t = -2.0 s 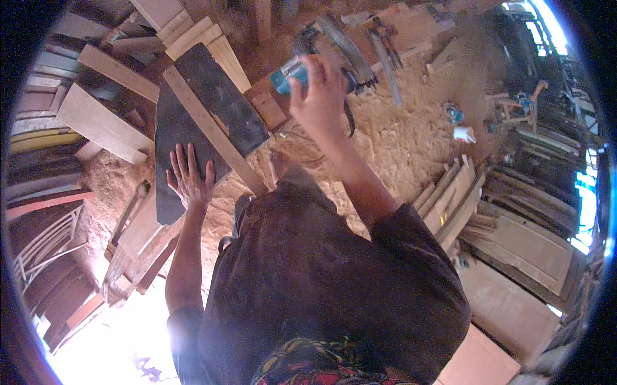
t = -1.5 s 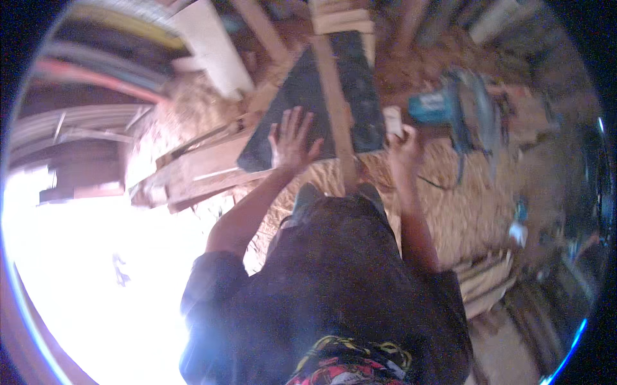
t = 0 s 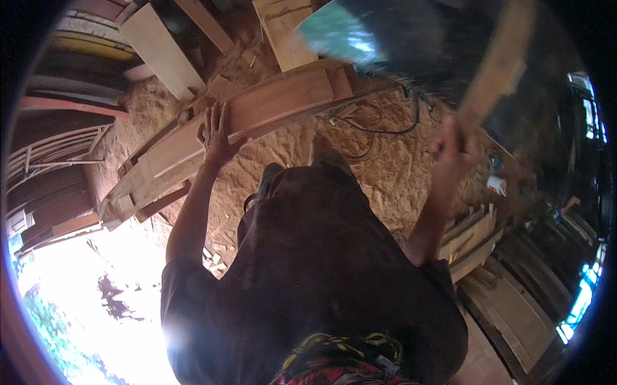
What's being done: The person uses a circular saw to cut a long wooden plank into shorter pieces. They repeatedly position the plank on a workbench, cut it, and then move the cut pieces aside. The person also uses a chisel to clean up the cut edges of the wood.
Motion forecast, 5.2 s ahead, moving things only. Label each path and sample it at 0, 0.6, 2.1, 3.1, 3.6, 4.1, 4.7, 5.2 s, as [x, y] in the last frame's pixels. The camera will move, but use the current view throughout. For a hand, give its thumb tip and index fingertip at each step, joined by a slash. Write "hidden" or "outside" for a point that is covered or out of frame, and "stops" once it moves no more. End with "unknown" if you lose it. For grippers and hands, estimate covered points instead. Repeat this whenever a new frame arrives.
black triangular saw guide with wooden strip: [472, 63] [536, 132] [539, 125] [564, 136] [542, 105] [502, 74] [464, 47] [472, 67]
reddish wooden plank with tenon ends: [236, 117] [233, 111] [243, 112] [256, 109] [246, 111] [237, 118] stops
left hand: [246, 137]/[226, 104] [234, 131]/[221, 95] [325, 87]/[318, 67] [318, 86]/[309, 73] [325, 80]/[318, 73] [270, 69]/[265, 66] [282, 126]/[260, 97] [295, 124]/[272, 90]
right hand: [450, 118]/[447, 124] [495, 161]/[491, 159] [499, 157]/[494, 160] [515, 164]/[510, 165] [502, 138]/[503, 141] [480, 98]/[478, 100] [454, 87]/[451, 88] [463, 93]/[462, 93]

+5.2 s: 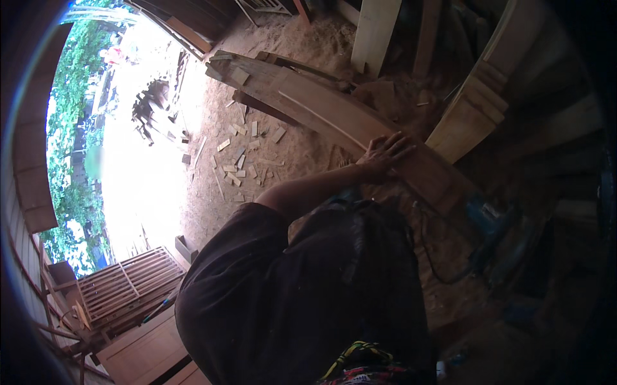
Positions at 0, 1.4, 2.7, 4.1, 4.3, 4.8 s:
reddish wooden plank with tenon ends: [366, 133] [366, 133] [383, 131] [386, 129] [383, 127] [392, 126]
wide chisel with wooden handle: hidden [361, 112] [408, 227] [419, 227] [431, 230] [440, 236]
left hand: [398, 182]/[414, 146] [352, 136]/[355, 116] [378, 159]/[402, 128] [372, 152]/[402, 124] stops
right hand: [500, 298]/[500, 297] [374, 140]/[355, 140] [400, 222]/[404, 227] [407, 222]/[410, 228] [416, 227]/[415, 232] [425, 225]/[423, 232]

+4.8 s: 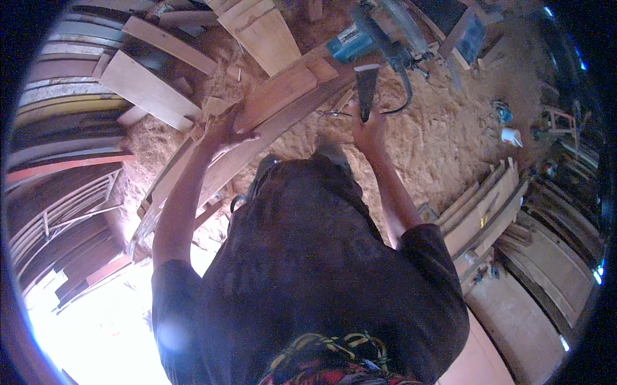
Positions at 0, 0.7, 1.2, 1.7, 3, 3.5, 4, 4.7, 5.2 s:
reddish wooden plank with tenon ends: [239, 116] [244, 119] [242, 117] [240, 134] [247, 148] [249, 144] [247, 147] [198, 155] [201, 176]
wide chisel with wooden handle: [365, 98] [361, 117] [363, 102] [365, 131] [333, 62] [324, 52] [322, 38] [371, 120] [363, 110]
left hand: [257, 139]/[242, 100] [262, 139]/[245, 102] [259, 138]/[243, 97] [264, 145]/[240, 110] [267, 141]/[242, 121] [270, 141]/[245, 121] [270, 143]/[248, 124] [214, 151]/[182, 145] [216, 214]/[221, 224]
right hand: [347, 110]/[356, 115] [350, 135]/[363, 121] [351, 125]/[365, 107] [358, 144]/[366, 139] [338, 87]/[349, 71] [324, 74]/[333, 69] [319, 59]/[331, 57] [359, 133]/[366, 132] [356, 127]/[361, 127]

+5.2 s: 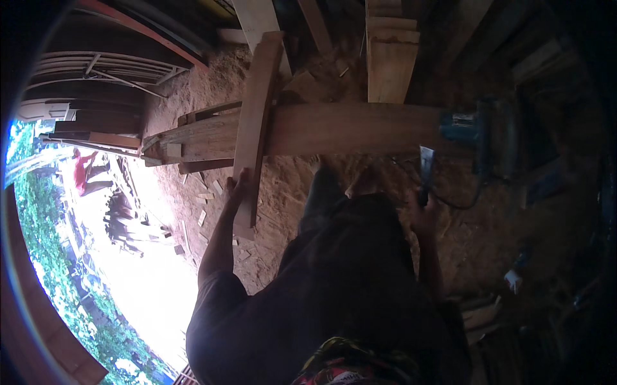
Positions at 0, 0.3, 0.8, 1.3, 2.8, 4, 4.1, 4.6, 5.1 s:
reddish wooden plank with tenon ends: [254, 130] [268, 134] [308, 136] [313, 133] [300, 119] [298, 129] [298, 130] [293, 133] [292, 139]
wide chisel with wooden handle: [425, 181] [421, 165] [410, 197] [387, 201] [406, 166] [408, 155] [414, 141] [419, 100] [400, 78]
left hand: [244, 171]/[240, 181] [278, 144]/[272, 157] [332, 156]/[327, 151] [319, 157]/[328, 115] [317, 137]/[313, 99] [317, 151]/[314, 115] [316, 147]/[312, 114] [315, 143]/[313, 118] [311, 147]/[308, 126]
right hand: [410, 191]/[413, 193] [407, 178]/[409, 178] [396, 203]/[401, 204] [378, 207]/[380, 214] [390, 182]/[402, 182] [403, 172]/[412, 179] [408, 160]/[414, 170] [399, 125]/[411, 121] [401, 101]/[415, 86]

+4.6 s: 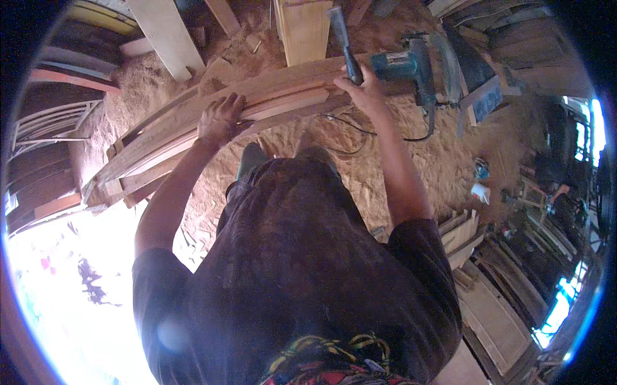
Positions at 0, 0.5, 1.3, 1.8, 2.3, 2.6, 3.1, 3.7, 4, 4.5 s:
reddish wooden plank with tenon ends: [227, 120] [227, 127] [224, 128] [213, 135] [215, 130] [206, 129] [186, 111] [159, 117] [149, 115] [157, 118]
wide chisel with wooden handle: [347, 50] [323, 34] [332, 77] [361, 107] [359, 93] [334, 93] [302, 97] [291, 93] [283, 92] [280, 90]
left hand: [251, 122]/[242, 98] [249, 128]/[239, 108] [250, 126]/[237, 105] [236, 131]/[219, 108] [193, 146]/[177, 135] [188, 139]/[180, 134] [177, 100]/[184, 98] [152, 100]/[159, 109] [141, 111]/[149, 118] [153, 124]/[153, 126]
right hand: [333, 78]/[343, 72] [328, 56]/[339, 38] [323, 97]/[333, 91] [348, 131]/[353, 126] [335, 116]/[340, 113] [306, 121]/[314, 118] [285, 113]/[294, 111] [275, 115]/[289, 112] [270, 117]/[286, 111] [268, 114]/[283, 110]

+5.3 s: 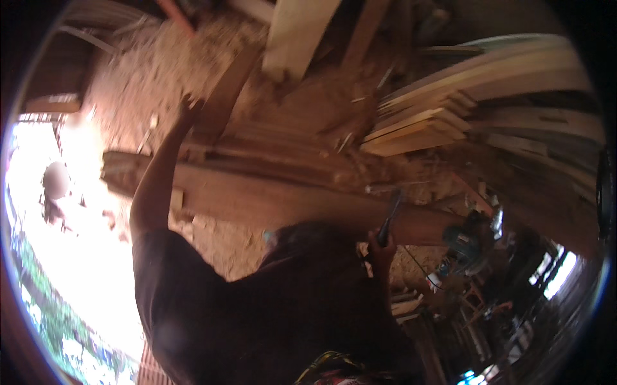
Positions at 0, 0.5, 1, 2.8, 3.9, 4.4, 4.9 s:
wide chisel with wooden handle: [389, 221] [389, 212] [338, 216] hidden hidden hidden hidden
long brown wooden plank: hidden hidden hidden hidden [297, 111] [324, 215] [347, 215]
left hand: [204, 96]/[191, 88] [303, 107]/[302, 102] [314, 211]/[311, 209] outside [183, 190]/[174, 184] [228, 283]/[208, 277] [190, 216]/[190, 201]
right hand: [373, 231]/[377, 231] [372, 220]/[371, 219] [340, 220]/[331, 219] [370, 202]/[369, 205] [372, 178]/[368, 175] [367, 217]/[360, 206] [383, 231]/[379, 224]

